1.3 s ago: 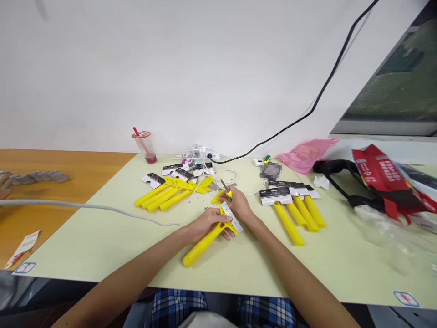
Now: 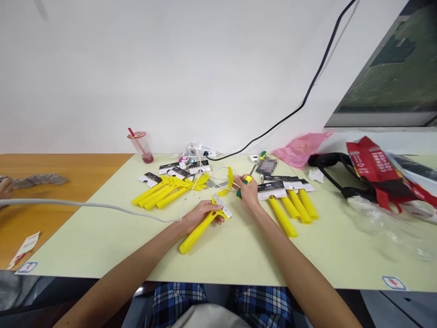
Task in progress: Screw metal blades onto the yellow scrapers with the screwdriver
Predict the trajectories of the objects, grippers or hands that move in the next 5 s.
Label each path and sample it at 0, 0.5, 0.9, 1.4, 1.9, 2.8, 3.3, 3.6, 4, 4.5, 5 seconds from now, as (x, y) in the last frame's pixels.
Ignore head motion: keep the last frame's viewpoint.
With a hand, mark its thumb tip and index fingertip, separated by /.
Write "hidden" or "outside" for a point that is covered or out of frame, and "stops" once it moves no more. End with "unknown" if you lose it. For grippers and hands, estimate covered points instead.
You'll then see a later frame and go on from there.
yellow scraper with metal blade: (201, 229) (201, 228) (201, 225) (202, 226) (205, 226) (209, 224) (214, 227) stops
green and yellow screwdriver: (247, 181) (246, 187) (247, 186) (246, 184) (244, 186) (234, 190) (233, 192) (230, 192) (230, 192) (227, 194) (230, 191)
yellow plastic clamp plate: (231, 177) (236, 183) (237, 181) (235, 182) (228, 185) (212, 194) stops
left hand: (225, 206)/(225, 214) (225, 205)/(225, 210) (222, 201)/(222, 205) (220, 199)/(220, 202) (217, 196)/(219, 200) (216, 198)/(220, 196) (218, 201)/(221, 196) (219, 200)/(221, 195) (220, 199)/(221, 195) (219, 199)/(221, 197) (220, 203)/(222, 195)
right hand: (233, 173)/(243, 180) (232, 180)/(243, 182) (236, 175)/(243, 178) (236, 173)/(241, 180) (229, 178)/(232, 176) (218, 190)/(223, 192) (218, 190)/(223, 192) (216, 190)/(222, 193) (217, 190)/(221, 189) (215, 191)/(217, 190) (216, 189)/(219, 188)

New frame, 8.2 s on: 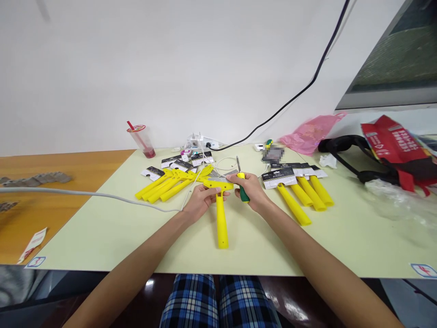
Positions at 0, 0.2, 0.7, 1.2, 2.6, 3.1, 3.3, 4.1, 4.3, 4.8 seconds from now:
yellow scraper with metal blade: (221, 218) (220, 220) (220, 220) (219, 215) (218, 212) (212, 210) (215, 208) (226, 206) stops
green and yellow screwdriver: (242, 179) (240, 181) (238, 182) (238, 181) (236, 182) (236, 182) (237, 185) (234, 201) stops
left hand: (224, 189)/(224, 187) (225, 191)/(225, 187) (224, 190)/(224, 188) (220, 187)/(222, 180) (218, 185)/(220, 173) (217, 178)/(217, 182) (215, 177)/(216, 180) (216, 180)/(218, 181) (218, 183)/(218, 179) (211, 177)/(212, 178)
right hand: (224, 177)/(229, 179) (223, 178)/(228, 180) (221, 178)/(227, 182) (223, 177)/(227, 181) (219, 181)/(226, 183) (219, 182)/(226, 181) (220, 178)/(226, 182) (217, 178)/(219, 184) (215, 181)/(220, 187) (214, 185)/(219, 187)

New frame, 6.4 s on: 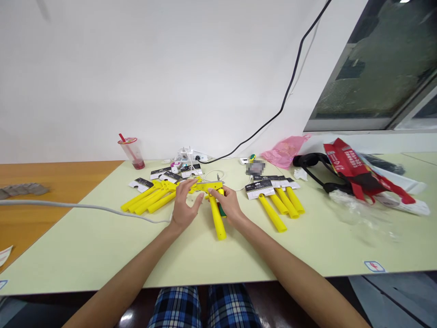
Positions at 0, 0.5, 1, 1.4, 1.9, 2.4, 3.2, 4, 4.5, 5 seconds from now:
yellow scraper with metal blade: (216, 213) (222, 208) (223, 203) (224, 203) (224, 205) (223, 206) (215, 222) (219, 211) (217, 214) (217, 216)
green and yellow screwdriver: (221, 202) (230, 190) (230, 195) (228, 198) (228, 201) (228, 200) (216, 214) (223, 204) (220, 208) (221, 210)
yellow plastic clamp plate: (210, 187) (224, 180) (222, 181) (219, 183) (218, 185) (217, 185) (205, 197) (212, 189) (208, 192) (206, 194)
left hand: (203, 193)/(200, 181) (221, 196)/(223, 176) (191, 191)/(189, 188) (202, 211)/(197, 211) (200, 211)/(196, 211) (197, 210)/(194, 210) (200, 197)/(198, 200) (201, 204)/(202, 202) (201, 203)/(201, 205) (189, 188)/(188, 189)
right hand: (208, 189)/(211, 192) (220, 180)/(222, 186) (220, 179)/(223, 185) (216, 183)/(221, 188) (215, 184)/(221, 189) (214, 186)/(220, 189) (197, 204)/(204, 204) (209, 188)/(214, 192) (204, 192)/(211, 196) (201, 198)/(209, 199)

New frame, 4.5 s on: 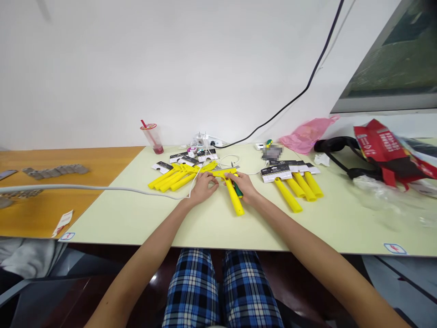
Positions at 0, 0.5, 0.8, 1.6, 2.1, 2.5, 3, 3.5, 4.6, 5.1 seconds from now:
yellow scraper with metal blade: (234, 193) (234, 195) (231, 201) (231, 201) (233, 192) (234, 190) (229, 179) (210, 173) (184, 168) (187, 171)
green and yellow screwdriver: (237, 188) (237, 189) (233, 195) (232, 191) (239, 179) (241, 175) (242, 173) (243, 173) (229, 175) (237, 169)
yellow plastic clamp plate: (225, 173) (223, 175) (218, 181) (221, 178) (232, 169) (234, 168) (234, 163) (218, 155) (189, 147) (193, 151)
left hand: (217, 184)/(217, 185) (206, 169)/(205, 171) (217, 177)/(215, 178) (215, 175)/(215, 173) (223, 185)/(230, 173) (226, 182)/(233, 168) (234, 180)/(236, 162) (219, 172)/(215, 151) (187, 166)/(184, 148) (190, 169)/(186, 149)
right hand: (222, 173)/(227, 177) (219, 178)/(225, 179) (214, 188)/(219, 186) (215, 183)/(220, 182) (226, 169)/(231, 173) (230, 167)/(235, 173) (232, 165)/(235, 171) (234, 161)/(231, 164) (229, 181)/(226, 171) (234, 167)/(240, 167)

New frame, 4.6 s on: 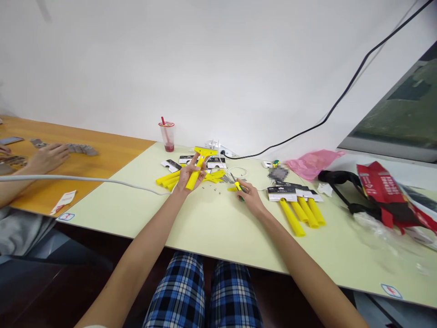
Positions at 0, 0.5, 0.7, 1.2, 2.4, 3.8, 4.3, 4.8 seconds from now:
yellow scraper with metal blade: (196, 170) (198, 174) (199, 174) (202, 177) (211, 191) stops
green and yellow screwdriver: (238, 186) (246, 182) (250, 181) (254, 178) (250, 176) stops
yellow plastic clamp plate: (206, 152) (208, 156) (209, 157) (214, 162) (230, 182) stops
left hand: (200, 170)/(199, 151) (202, 173)/(201, 152) (203, 173)/(202, 153) (207, 177)/(207, 158) (217, 190)/(223, 178) stops
right hand: (237, 192)/(235, 182) (244, 180)/(249, 180) (248, 178)/(253, 180) (254, 174)/(258, 178) (253, 173)/(254, 176) (252, 173)/(256, 178) (251, 174)/(255, 176) (249, 176)/(252, 175)

